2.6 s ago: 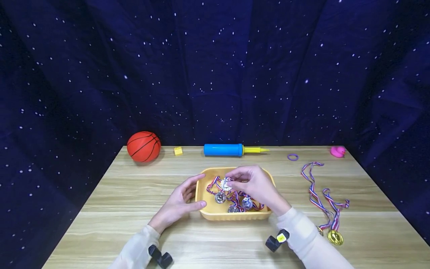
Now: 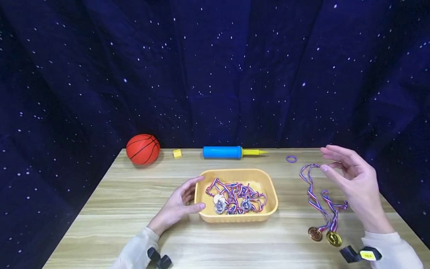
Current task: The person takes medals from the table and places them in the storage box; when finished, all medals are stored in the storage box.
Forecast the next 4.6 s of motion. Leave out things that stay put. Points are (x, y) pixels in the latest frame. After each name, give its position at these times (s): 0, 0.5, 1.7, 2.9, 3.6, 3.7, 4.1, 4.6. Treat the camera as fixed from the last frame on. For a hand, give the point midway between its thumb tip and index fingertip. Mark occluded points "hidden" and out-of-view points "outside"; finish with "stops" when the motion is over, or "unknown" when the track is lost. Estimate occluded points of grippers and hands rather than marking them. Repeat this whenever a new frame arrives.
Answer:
gold medal with striped ribbon: (334, 239) (334, 239) (334, 238) (343, 218) (348, 189) (348, 182) (339, 162) (300, 147)
right hand: (318, 157) (333, 183) (326, 232) (332, 218) (338, 189) (338, 184) (330, 163) (291, 148)

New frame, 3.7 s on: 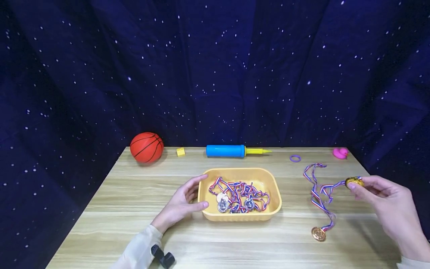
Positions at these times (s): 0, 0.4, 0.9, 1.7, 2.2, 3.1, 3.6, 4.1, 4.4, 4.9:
gold medal with striped ribbon: (354, 182) (344, 162) (305, 146) (262, 156) (246, 178) (239, 201) (236, 206) stops
right hand: (343, 184) (335, 163) (296, 148) (255, 158) (241, 177) (234, 192) (237, 178) (270, 162) (296, 165) (314, 190)

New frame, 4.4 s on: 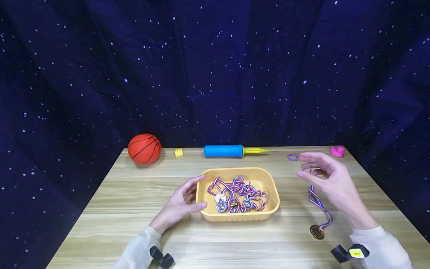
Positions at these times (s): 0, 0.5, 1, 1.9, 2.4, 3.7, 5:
bronze medal with striped ribbon: (316, 232) (316, 232) (316, 232) (317, 230) (321, 223) (306, 168) (273, 93)
right hand: (293, 164) (311, 189) (314, 211) (309, 228) (314, 220) (303, 166) (270, 93)

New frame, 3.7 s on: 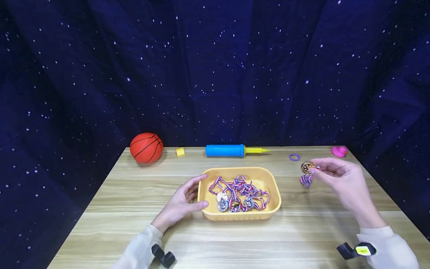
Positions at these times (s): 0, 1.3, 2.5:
bronze medal with striped ribbon: (308, 167) (276, 92) (254, 182)
right hand: (305, 166) (272, 92) (250, 178)

